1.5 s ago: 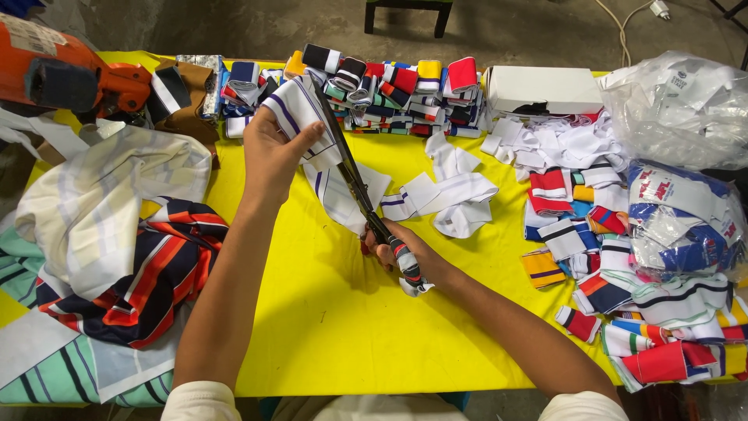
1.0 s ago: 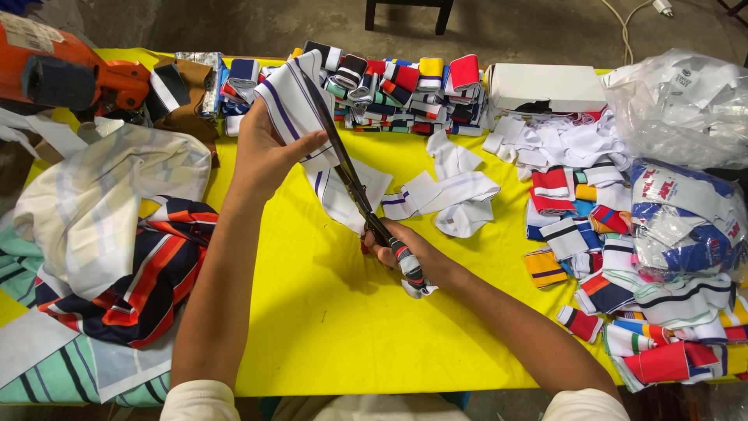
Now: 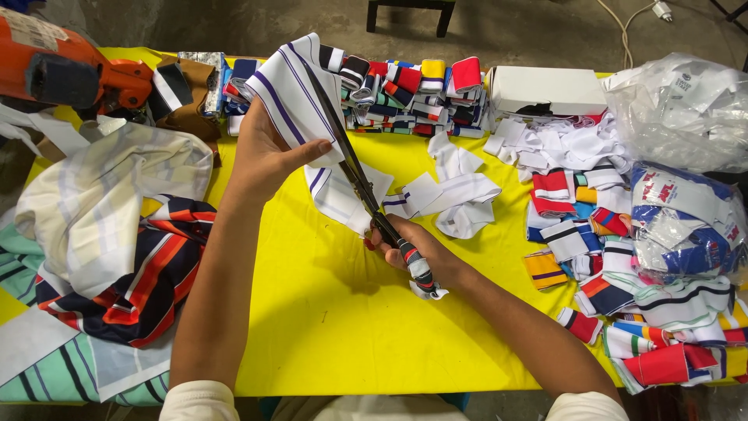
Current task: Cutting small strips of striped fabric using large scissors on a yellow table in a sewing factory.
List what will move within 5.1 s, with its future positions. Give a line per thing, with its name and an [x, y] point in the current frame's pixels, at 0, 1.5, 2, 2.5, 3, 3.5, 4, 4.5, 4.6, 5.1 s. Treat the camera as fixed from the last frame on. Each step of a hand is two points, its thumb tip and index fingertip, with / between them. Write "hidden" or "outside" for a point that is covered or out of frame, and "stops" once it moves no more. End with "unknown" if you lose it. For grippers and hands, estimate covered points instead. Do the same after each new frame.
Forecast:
large black scissors with cloth-wrapped handles: [369, 201] [371, 200] [371, 201] [370, 201] [373, 202] [380, 202] [368, 252] stops
white fabric with purple stripes: [299, 108] [288, 103] [289, 102] [286, 102] [286, 101] [275, 100] [321, 122] [363, 189] [362, 188] [340, 212]
left hand: [335, 145]/[289, 78] [324, 143]/[267, 71] [321, 142]/[269, 73] [322, 140]/[270, 69] [318, 142]/[267, 71] [301, 143]/[259, 72] [330, 164]/[310, 102] [361, 186]/[362, 169] [353, 179]/[357, 161] [295, 139]/[309, 119]
right hand: [376, 261]/[374, 243] [383, 253]/[380, 244] [380, 251]/[384, 249] [377, 249]/[387, 252] [381, 245]/[390, 249] [391, 261]/[402, 257] [415, 285]/[404, 235] [384, 182]/[388, 186] [382, 177]/[378, 176] [350, 255]/[340, 260]

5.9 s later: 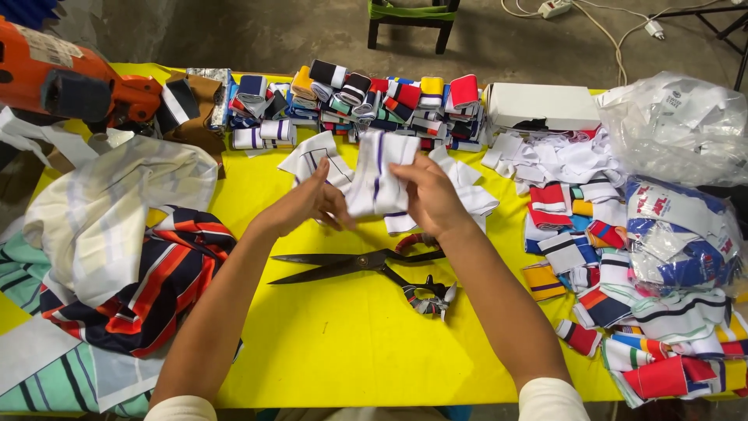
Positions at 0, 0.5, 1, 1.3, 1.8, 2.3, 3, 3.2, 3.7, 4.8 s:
large black scissors with cloth-wrapped handles: [369, 261] [369, 261] [369, 261] [369, 261] [369, 261] [369, 262] [369, 258] [370, 259] [374, 212] [374, 198]
white fabric with purple stripes: [372, 175] [356, 192] [348, 184] [348, 186] [331, 178] [332, 180] [334, 179] [334, 180] [315, 162] [300, 153]
left hand: [319, 158]/[349, 222] [346, 180]/[349, 167] [347, 183]/[338, 167] [354, 178]/[339, 163] [327, 165]/[315, 144] [331, 167]/[314, 146] [332, 169]/[314, 147] [324, 158]/[312, 145] [293, 133]/[291, 123] [299, 126]/[279, 110]
right hand: [393, 167]/[386, 150] [376, 170]/[368, 153] [371, 187]/[369, 163] [367, 195]/[363, 164] [417, 292]/[406, 258] [424, 288]/[404, 249] [426, 265]/[408, 253] [431, 260]/[413, 254] [417, 252]/[412, 246] [405, 234]/[408, 245]

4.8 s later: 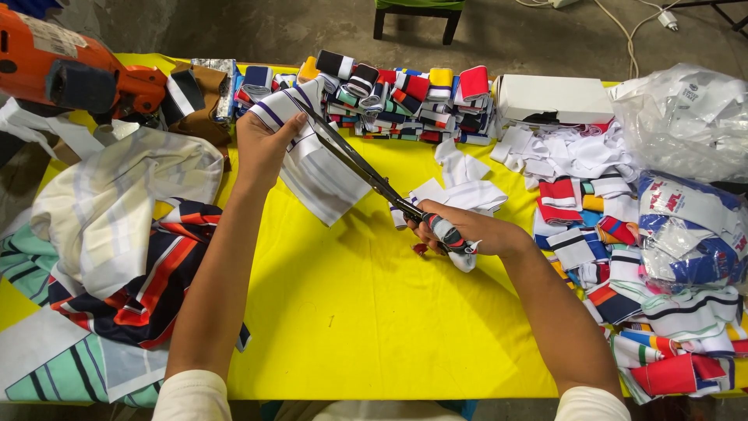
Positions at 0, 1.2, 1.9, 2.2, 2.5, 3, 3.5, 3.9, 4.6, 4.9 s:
large black scissors with cloth-wrapped handles: [382, 188] [372, 191] [369, 193] stops
white fabric with purple stripes: [306, 143] [310, 136] [305, 129] [302, 122] [300, 122] [302, 124] [304, 129] [298, 125] [292, 110] [289, 103]
left hand: [306, 115]/[285, 99] [299, 88]/[280, 95] [302, 92]/[279, 90] [325, 109]/[292, 96] [318, 99]/[284, 92] [341, 115]/[298, 96] [299, 94]/[273, 94] [324, 114]/[284, 94] [322, 117]/[279, 77] [328, 124]/[270, 74]
right hand: [413, 225]/[415, 236] [394, 228]/[391, 231] [389, 233]/[385, 232] [389, 228]/[385, 229] [390, 228]/[387, 226] [390, 230]/[384, 225] [383, 236]/[381, 224] [379, 243]/[380, 232] [391, 239]/[381, 226] [385, 245]/[378, 225]

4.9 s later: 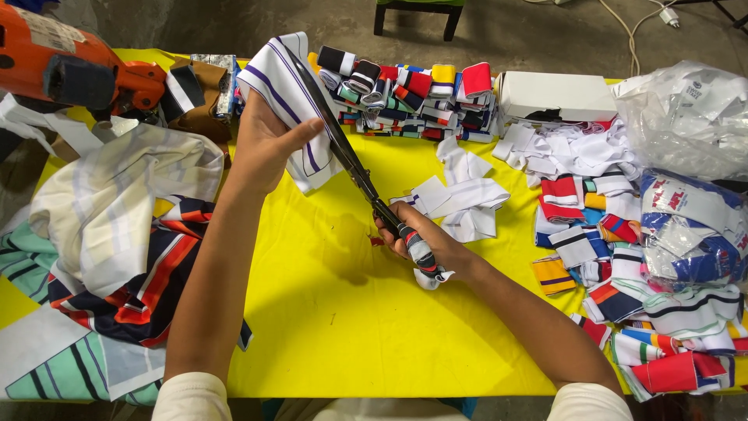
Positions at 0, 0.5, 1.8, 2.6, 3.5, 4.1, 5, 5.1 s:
large black scissors with cloth-wrapped handles: [366, 188] [366, 192] [364, 194] [367, 195] [369, 195] [369, 195] [378, 212] [361, 231]
white fabric with purple stripes: [289, 99] [293, 97] [290, 93] [287, 90] [287, 93] [288, 92] [229, 84] [254, 90]
left hand: [328, 121]/[270, 70] [347, 146]/[273, 69] [341, 168]/[272, 68] [333, 162]/[274, 63] [330, 164]/[276, 64] [333, 165]/[282, 64] [258, 116]/[208, 48] [286, 124]/[244, 59]
right hand: [386, 244]/[378, 223] [383, 253]/[379, 227] [377, 253]/[375, 231] [387, 247]/[382, 235] [389, 246]/[386, 242] [389, 248]/[388, 244] [424, 262]/[425, 222] [407, 269]/[403, 234]

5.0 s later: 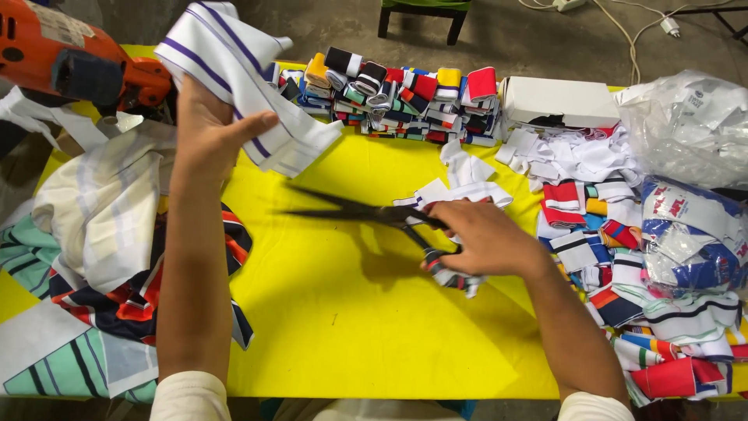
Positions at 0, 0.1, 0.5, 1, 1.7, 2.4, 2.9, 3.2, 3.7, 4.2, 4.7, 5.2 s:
large black scissors with cloth-wrapped handles: [383, 214] [366, 232] [359, 257] stops
white fabric with purple stripes: [243, 84] [266, 90] [341, 127] [387, 179] [370, 188] [369, 190] [375, 195] [376, 189] [378, 191] [371, 185] [355, 178] [350, 181]
left hand: [271, 116]/[224, 48] [297, 125]/[257, 59] [360, 139]/[331, 99] [392, 169]/[396, 163] [373, 203]/[363, 184] [369, 191]/[358, 173] [385, 218]/[390, 185] [377, 209]/[387, 186] [369, 201]/[373, 176] [373, 207]/[358, 165] [377, 208]/[377, 174] [363, 192]/[373, 175]
right hand: [429, 265]/[430, 225] [412, 271]/[409, 237] [397, 260]/[395, 232] [420, 193]/[410, 189] [399, 205]/[392, 192] [408, 202]/[397, 187] [405, 196]/[404, 191] [413, 193]/[407, 185] [410, 196]/[408, 165] [398, 205]/[395, 195] [372, 248]/[353, 218] [366, 233]/[381, 203]

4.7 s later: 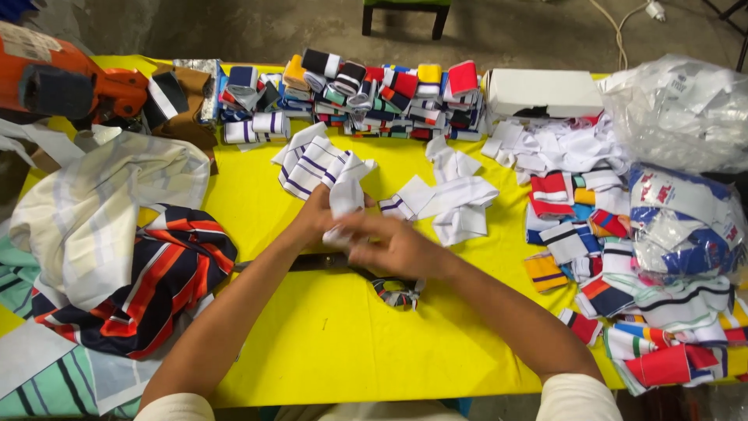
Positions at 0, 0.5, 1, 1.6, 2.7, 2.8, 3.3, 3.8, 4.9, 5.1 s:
large black scissors with cloth-wrapped handles: [335, 262] [335, 262] [335, 262] [335, 262] [341, 259] [341, 260] [345, 253] [376, 207] [388, 187] [392, 194]
white fabric with purple stripes: [335, 181] [332, 184] [335, 181] [340, 186] [330, 185] [329, 184] [330, 182] [324, 182] [323, 175] [304, 152]
left hand: [360, 210]/[360, 175] [346, 194]/[355, 176] [348, 196]/[342, 169] [347, 202]/[346, 167] [319, 175]/[302, 154] [322, 176]/[304, 155] [321, 176]/[302, 152] [311, 182]/[300, 159] [320, 149]/[305, 136] [297, 138]/[281, 129]
right hand: [354, 252]/[333, 222] [348, 237]/[363, 205] [377, 202]/[379, 194] [364, 216]/[364, 211] [394, 280]/[369, 247] [394, 282]/[367, 247] [402, 266]/[374, 243] [436, 227]/[405, 204] [420, 218]/[400, 207] [436, 227]/[413, 215]

